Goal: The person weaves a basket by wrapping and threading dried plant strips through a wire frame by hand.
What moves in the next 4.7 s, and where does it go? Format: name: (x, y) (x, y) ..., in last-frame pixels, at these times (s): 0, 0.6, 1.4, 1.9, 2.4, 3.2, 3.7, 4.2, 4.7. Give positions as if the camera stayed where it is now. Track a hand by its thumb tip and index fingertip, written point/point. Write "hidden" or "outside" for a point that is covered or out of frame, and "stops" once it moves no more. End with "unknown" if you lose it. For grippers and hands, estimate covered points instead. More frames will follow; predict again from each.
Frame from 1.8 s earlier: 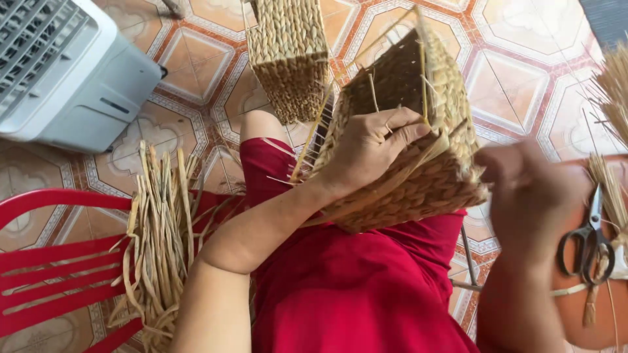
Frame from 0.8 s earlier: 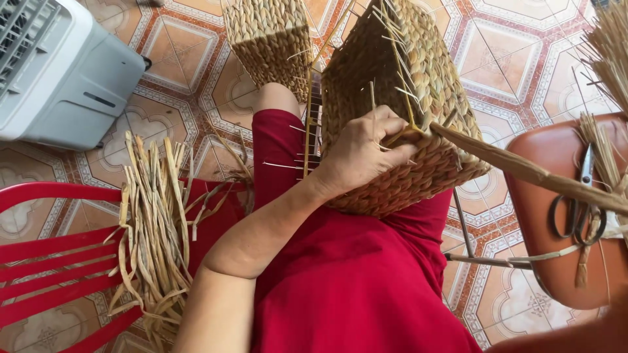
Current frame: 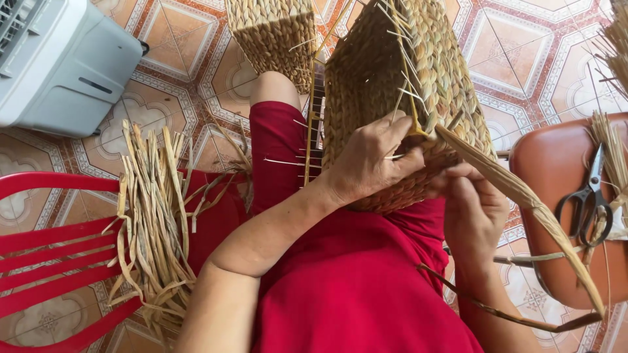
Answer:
long tan dried plant strip: (549, 221) (546, 228) (532, 202) (520, 202) (534, 195) (543, 180) (472, 151) (448, 152) (431, 149)
left hand: (418, 149)/(409, 133) (416, 153)/(424, 133) (412, 151)/(411, 144) (409, 146)/(412, 138) (362, 103)/(412, 129) (410, 139)/(422, 132) (342, 66)/(342, 67) (384, 143)/(396, 123) (380, 150)/(384, 136)
right hand: (461, 180)/(455, 176) (476, 323)/(459, 302) (426, 158)/(428, 152) (422, 170)/(420, 152) (420, 165)/(426, 145) (422, 157)/(426, 148) (425, 178)/(446, 162) (422, 179)/(444, 158) (423, 165)/(447, 138)

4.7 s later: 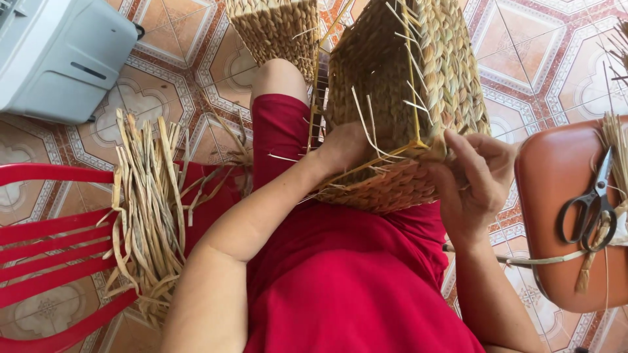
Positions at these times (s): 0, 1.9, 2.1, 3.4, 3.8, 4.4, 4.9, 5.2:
woven basket with yellow wire frame: (404, 104) (380, 95) (381, 93) hidden hidden (362, 117) (369, 119) (373, 108)
long tan dried plant strip: (437, 147) (392, 119) (396, 116) (107, 162) hidden hidden hidden hidden
black-handled scissors: (594, 202) hidden (458, 97) hidden hidden hidden (561, 283) (561, 283)
left hand: (383, 145)/(388, 131) (384, 121)/(381, 110) (390, 116)/(380, 105) outside unknown

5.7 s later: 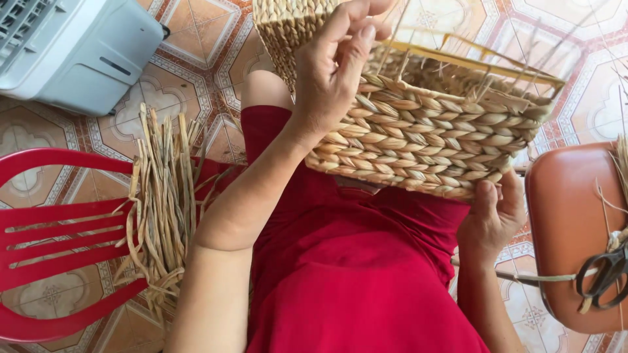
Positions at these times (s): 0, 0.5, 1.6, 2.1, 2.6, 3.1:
woven basket with yellow wire frame: (432, 110) (394, 127) (394, 130) (407, 124) (416, 124) (406, 120)
left hand: (364, 27)/(377, 9) (310, 71)/(316, 48) (429, 140)/(439, 122) (143, 164)/(136, 157) (190, 195)/(183, 195) (199, 180)/(184, 176)
right hand: (485, 182)/(497, 161) (466, 190)/(483, 171) (478, 158)/(485, 162) (515, 175)/(511, 175) (546, 185)/(529, 184) (525, 178)/(522, 180)

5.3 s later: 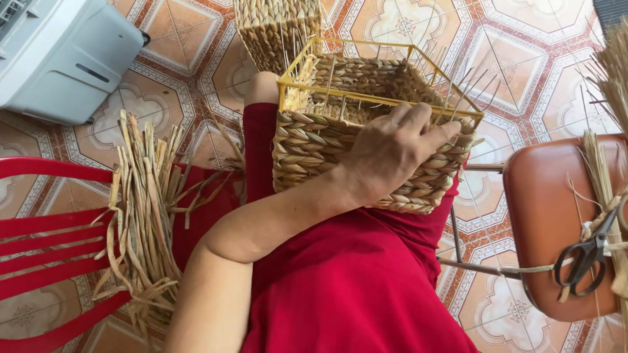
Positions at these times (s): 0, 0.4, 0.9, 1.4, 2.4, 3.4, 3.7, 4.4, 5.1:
woven basket with yellow wire frame: (373, 126) (378, 121) (370, 121) (370, 125) (360, 123) (361, 121) (363, 121) (373, 116) (371, 120)
pale yellow dried plant strip: hidden (460, 144) (511, 180) (453, 147) (407, 128) (392, 130) (391, 130) (400, 125) (465, 171)
left hand: (437, 139)/(455, 127) (407, 146)/(407, 136) (399, 135)/(403, 121) (381, 110)/(372, 119) (329, 125)/(315, 128) (239, 151)/(234, 145) (213, 154)/(209, 150) (236, 291)/(244, 288) (415, 139)/(429, 130)
right hand: (590, 219)/(598, 209) (471, 153)/(484, 154) (421, 133)/(423, 127) (455, 152)/(466, 145) (433, 139)/(455, 145) (425, 146)/(428, 131) (404, 149)/(424, 136) (432, 147)/(439, 142) (435, 157)/(446, 150)

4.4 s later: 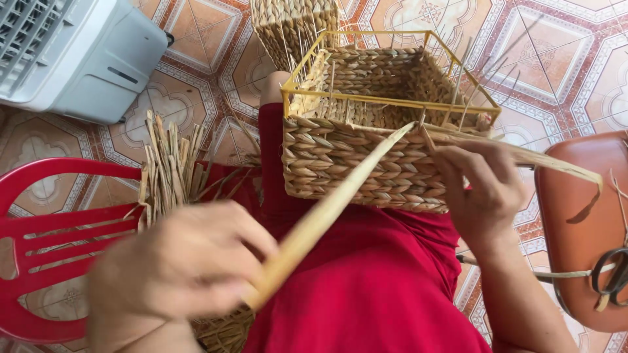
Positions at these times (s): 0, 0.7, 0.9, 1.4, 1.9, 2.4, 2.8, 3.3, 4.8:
pale yellow dried plant strip: (407, 132) (478, 178) (488, 168) (498, 131) (461, 161) (481, 154) (486, 160) (476, 137) (504, 155)
left hand: (243, 295)/(251, 292) (426, 145)/(440, 136) (426, 139)/(434, 131) (430, 132)/(431, 125) (443, 140)/(462, 113) (447, 125)/(445, 122) (453, 134)/(446, 130) (447, 136)/(443, 130) (470, 150)/(475, 122)
right hand: (444, 153)/(450, 148) (447, 163)/(458, 156) (470, 158)/(478, 137) (458, 155)/(459, 151) (457, 147)/(464, 141) (465, 215)/(474, 201) (538, 163)/(536, 165) (495, 134)/(491, 134) (545, 154)/(555, 152)

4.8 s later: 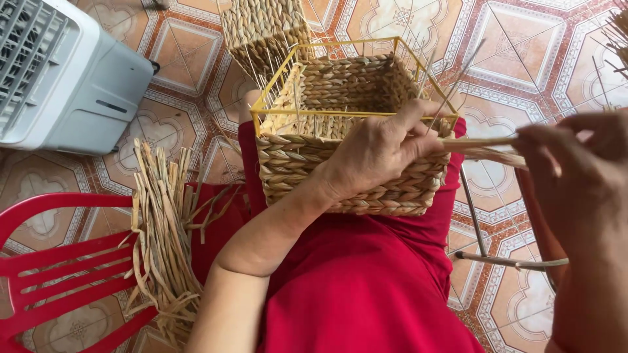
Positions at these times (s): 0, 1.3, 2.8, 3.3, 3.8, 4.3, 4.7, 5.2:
woven basket with yellow wire frame: (353, 127) (352, 128) (346, 129) (353, 121) (349, 125) (351, 129) (323, 122) (361, 108)
pale yellow dried plant strip: (476, 145) (454, 149) (463, 126) (473, 134) (478, 132) (480, 138) (464, 113) (290, 109)
left hand: (440, 143)/(441, 115) (451, 172)/(429, 152) (419, 151)/(411, 133) (443, 134)/(445, 119) (441, 116)/(459, 91) (460, 119)/(459, 105) (425, 84)/(431, 77) (215, 73)/(219, 77)
right hand: (517, 140)/(527, 136) (458, 121)/(462, 110) (577, 128)/(566, 131) (556, 144)/(548, 156) (570, 162)/(573, 159) (478, 114)/(480, 112) (483, 127)/(483, 125) (488, 98)/(499, 80)

